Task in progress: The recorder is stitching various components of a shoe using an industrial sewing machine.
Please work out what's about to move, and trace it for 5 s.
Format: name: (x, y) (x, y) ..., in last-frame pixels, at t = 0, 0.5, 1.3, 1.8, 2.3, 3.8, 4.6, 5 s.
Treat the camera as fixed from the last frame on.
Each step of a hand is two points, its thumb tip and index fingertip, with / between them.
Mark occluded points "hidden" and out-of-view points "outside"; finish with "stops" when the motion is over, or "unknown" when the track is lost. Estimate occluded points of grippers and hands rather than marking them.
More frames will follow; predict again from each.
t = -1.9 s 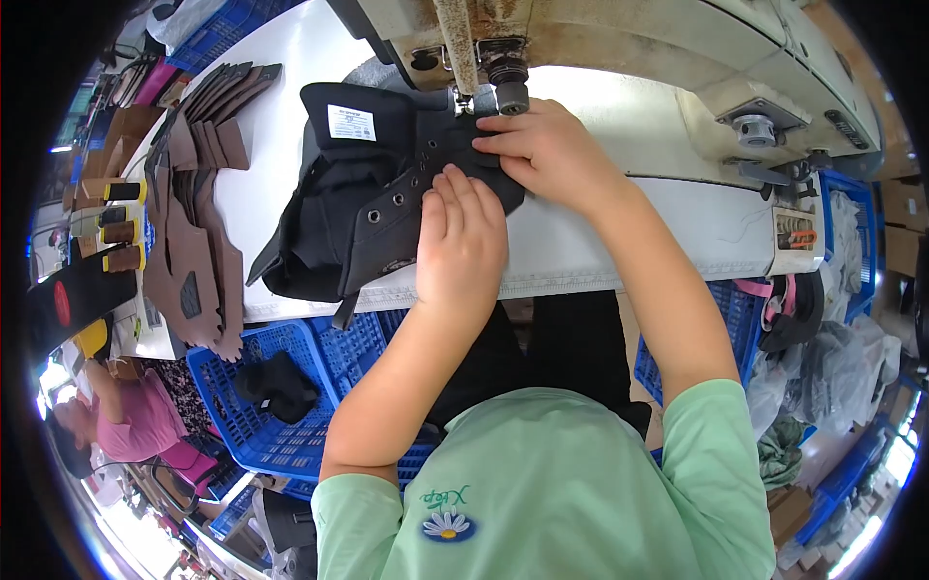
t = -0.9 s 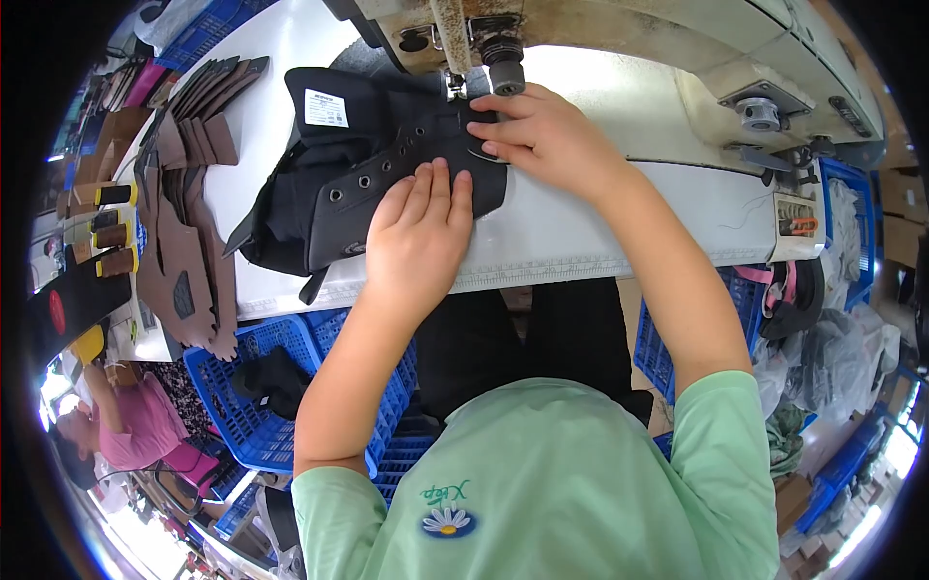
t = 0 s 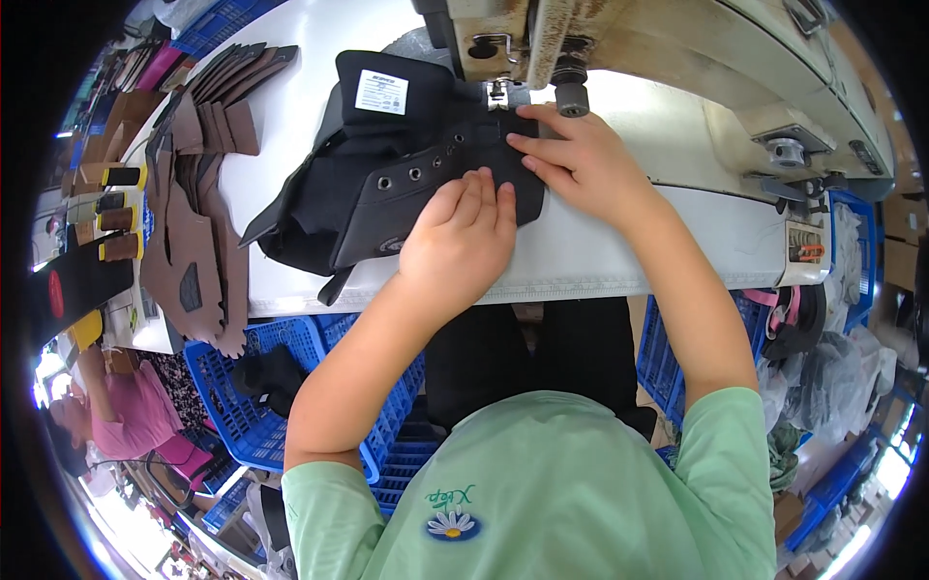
black shoe upper with metal eyelets: (395, 167) (394, 157) (386, 143) (383, 134) (374, 124) (381, 84) (400, 77) (406, 81)
left hand: (490, 224)/(502, 185) (496, 205)/(506, 171) (503, 192)/(511, 154) (497, 184)/(506, 145) (489, 173)/(502, 149) (459, 152)/(482, 130) (494, 150)/(493, 126) (490, 148)/(497, 130)
right hand: (531, 162)/(516, 142) (539, 146)/(523, 126) (540, 130)/(528, 109) (547, 126)/(528, 104) (561, 131)/(523, 117) (572, 119)/(522, 108) (577, 116)/(532, 100) (571, 114)/(531, 99)

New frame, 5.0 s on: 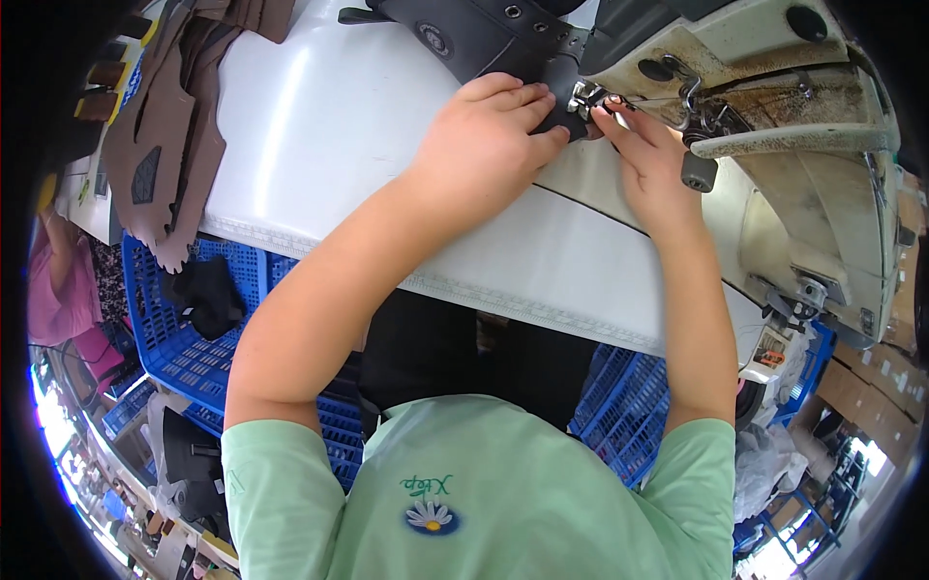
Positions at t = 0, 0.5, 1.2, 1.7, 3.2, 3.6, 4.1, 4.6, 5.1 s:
black shoe upper with metal eyelets: (486, 32) (522, 31) (531, 26) (528, 19) outside (523, 84) (510, 88) (513, 94) (498, 85)
left hand: (542, 145)/(559, 130) (534, 133)/(554, 117) (530, 125)/(554, 108) (526, 124)/(552, 103) (524, 116)/(546, 100) (476, 74)/(517, 58) (487, 72)/(517, 64) (486, 75)/(522, 67) (471, 68)/(495, 63)
right hand: (630, 147)/(600, 114) (626, 143)/(591, 114) (632, 141)/(598, 109) (622, 147)/(599, 114) (622, 159)/(595, 119) (849, 384)/(852, 379) (890, 330)/(883, 302) (859, 335)/(860, 326) (846, 325)/(835, 315)

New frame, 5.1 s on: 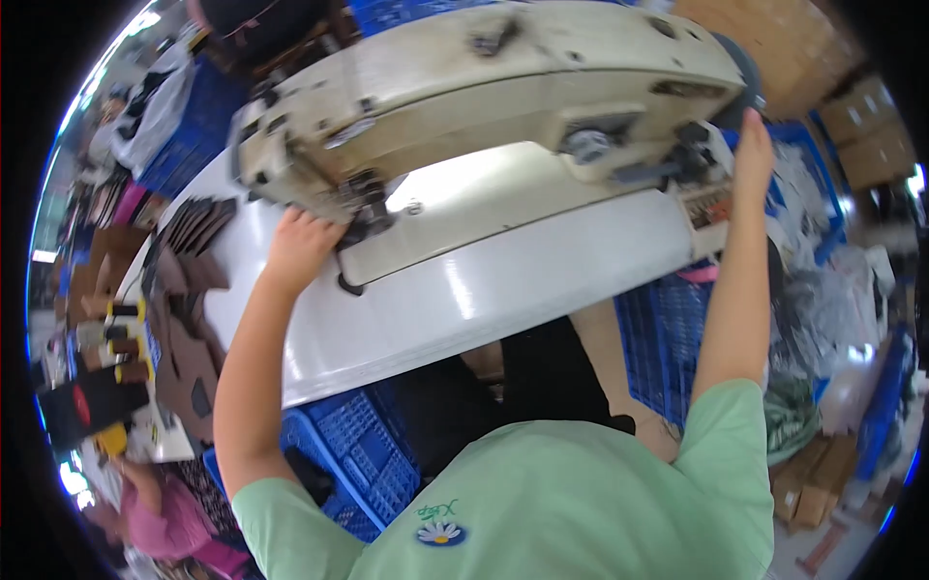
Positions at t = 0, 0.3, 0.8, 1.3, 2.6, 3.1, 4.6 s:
black shoe upper with metal eyelets: (350, 232) (345, 232) (258, 200) (262, 225) hidden (261, 250) (363, 487)
orange-handled thread snips: (711, 215) (703, 217) (699, 238) (306, 288) (343, 266) (347, 323) (295, 413)
left hand: (328, 236)/(339, 221) (319, 233)/(342, 205) (336, 237)/(342, 207) (345, 237)/(338, 198) unknown
right hand: (749, 111)/(742, 116) (715, 215)/(706, 204) (707, 218)/(702, 203) (305, 276)/(327, 187) (372, 271)/(351, 248) (355, 334)/(332, 294) (318, 443)/(307, 420)

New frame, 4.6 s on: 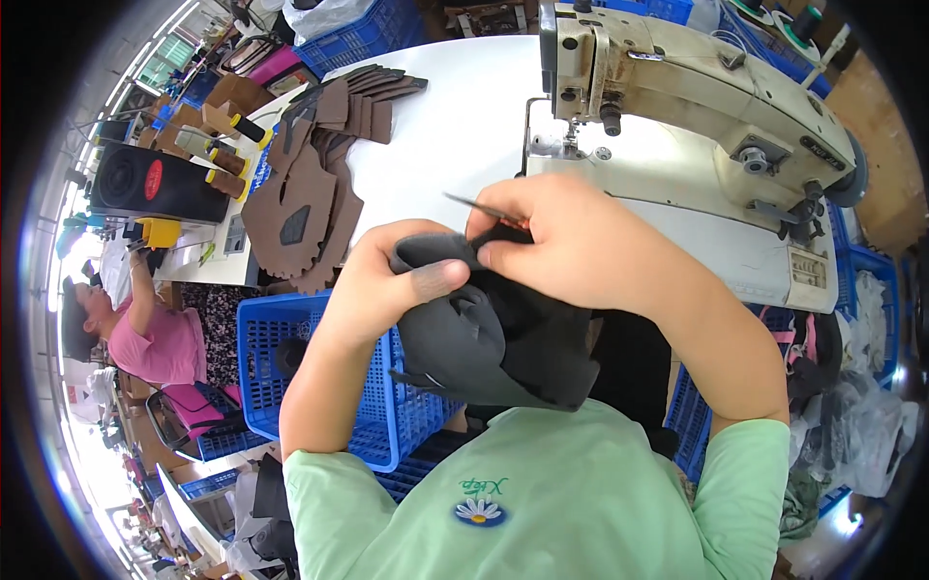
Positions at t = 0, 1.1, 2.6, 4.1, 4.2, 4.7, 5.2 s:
black shoe upper with metal eyelets: (493, 331) (507, 344) (512, 357) (415, 254) (418, 256) (422, 257) (422, 266)
orange-handled thread snips: (491, 213) (512, 222) (512, 229) (600, 349) (597, 331) (576, 346) (571, 348)
left hand: (453, 269)/(458, 255) (477, 271)/(476, 267) (461, 285)/(467, 279) (299, 248)/(315, 223) (299, 247)/(313, 218) (297, 247)/(315, 218) (291, 258)/(302, 225)
right hand: (489, 255)/(483, 235) (501, 280)/(498, 260) (495, 288)/(493, 275) (628, 366)/(606, 328) (624, 350)/(601, 315) (606, 354)/(583, 327) (591, 367)/(579, 343)

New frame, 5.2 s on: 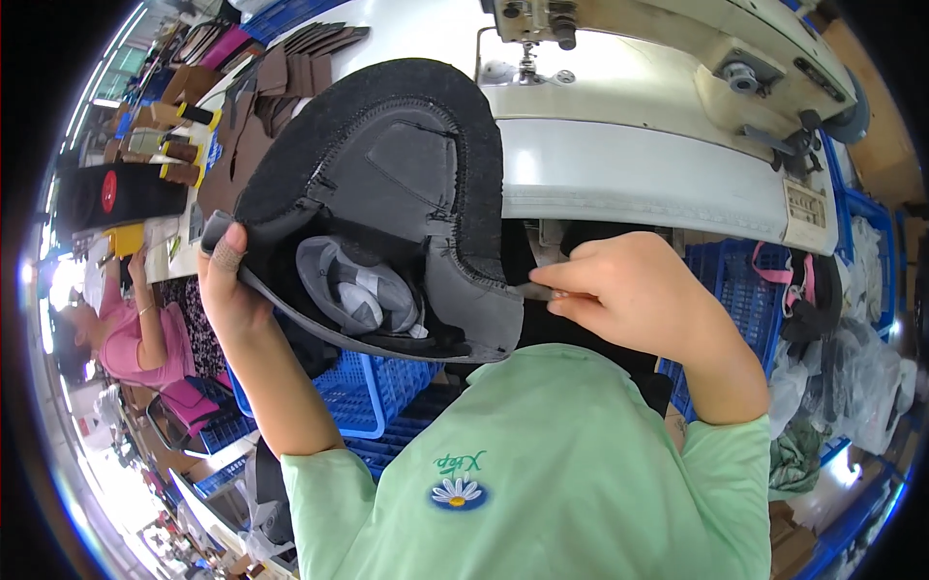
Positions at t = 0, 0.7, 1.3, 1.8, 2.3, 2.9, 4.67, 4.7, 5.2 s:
black shoe upper with metal eyelets: (380, 217) (331, 318) stops
orange-handled thread snips: (540, 291) (560, 243) (530, 256) (520, 249) (564, 252) (796, 205) (808, 215) stops
black shoe upper with punched lace holes: hidden (287, 523) (287, 523) (296, 519) (184, 472) (411, 267) (550, 317) (554, 324) (438, 258)
left hand: (229, 235)/(243, 198) (279, 381)/(279, 373) (279, 456)/(265, 467) (284, 533)/(285, 541) (174, 517)/(168, 509) (279, 269)/(299, 245) (373, 314)/(407, 325) (379, 304)/(410, 324) (271, 253)/(295, 223)
right hand: (564, 312)/(549, 286) (592, 246)/(574, 213) (571, 253)/(553, 218) (557, 243)/(545, 207) (597, 267)/(580, 255) (792, 208)/(799, 181) (483, 343)/(470, 310) (480, 340)/(467, 305) (572, 364)/(543, 327)

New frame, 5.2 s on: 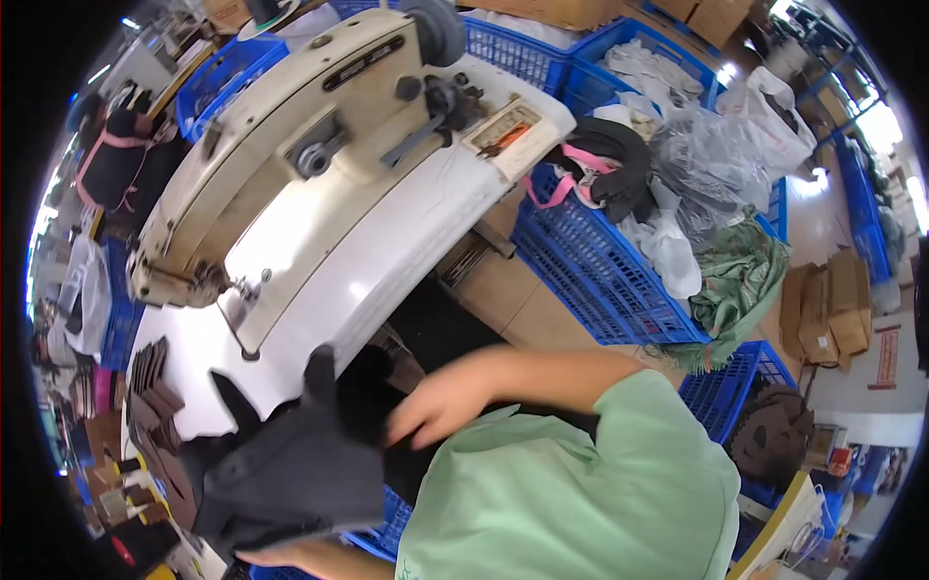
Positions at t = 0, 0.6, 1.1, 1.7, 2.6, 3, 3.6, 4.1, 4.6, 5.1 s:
black shoe upper with punched lace holes: (290, 471) (302, 479) (306, 432) (338, 455) (318, 427) (325, 444) (321, 442) (323, 423) (315, 413) (303, 417)
curved black strip: (617, 145) (614, 135) (600, 139) (294, 299) (257, 350) (244, 387) (233, 389) (212, 386) (255, 356) (259, 308)
left hand: (230, 531)/(227, 505) (214, 476)/(226, 471) (349, 513)/(323, 533) (406, 544)/(377, 548) (220, 534)/(219, 474) (231, 413)/(255, 389) (260, 408)/(258, 378) (257, 394)/(253, 375) (266, 368)/(263, 348) (263, 368)/(259, 360)
right hand: (424, 458)/(389, 451) (629, 149)/(640, 139) (618, 155)/(623, 125) (377, 276)/(366, 241) (311, 325)/(314, 291) (287, 356)/(278, 316) (279, 357)/(269, 326) (315, 306)/(321, 282) (316, 319)/(322, 310) (319, 295)/(316, 284)

